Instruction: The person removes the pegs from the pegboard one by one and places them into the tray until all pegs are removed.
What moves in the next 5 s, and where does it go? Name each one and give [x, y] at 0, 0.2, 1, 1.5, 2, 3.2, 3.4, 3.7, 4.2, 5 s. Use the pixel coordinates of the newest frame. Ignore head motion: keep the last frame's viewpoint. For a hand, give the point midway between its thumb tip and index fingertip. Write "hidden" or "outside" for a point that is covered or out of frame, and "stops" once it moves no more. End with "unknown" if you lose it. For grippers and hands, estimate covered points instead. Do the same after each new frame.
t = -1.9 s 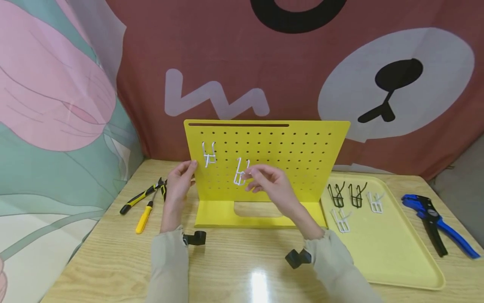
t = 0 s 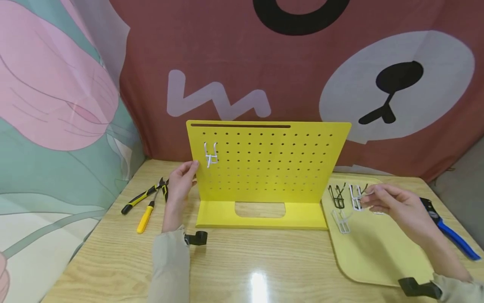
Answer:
white wire peg hook: [355, 199] [367, 202] [361, 225] [356, 223] stops
right hand: [372, 192] [381, 197] [372, 216] [367, 215] [369, 205] [252, 184] [233, 181] [214, 173] [200, 169] [205, 168]

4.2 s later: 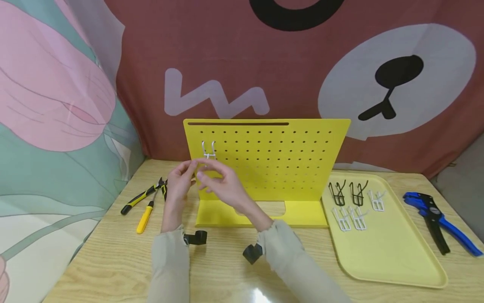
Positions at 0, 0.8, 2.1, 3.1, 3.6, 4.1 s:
white wire peg hook: [209, 153] [208, 154] [246, 189] [339, 203] [388, 222] [387, 230]
right hand: [198, 168] [203, 167] [254, 184] [353, 198] [398, 217] [398, 224]

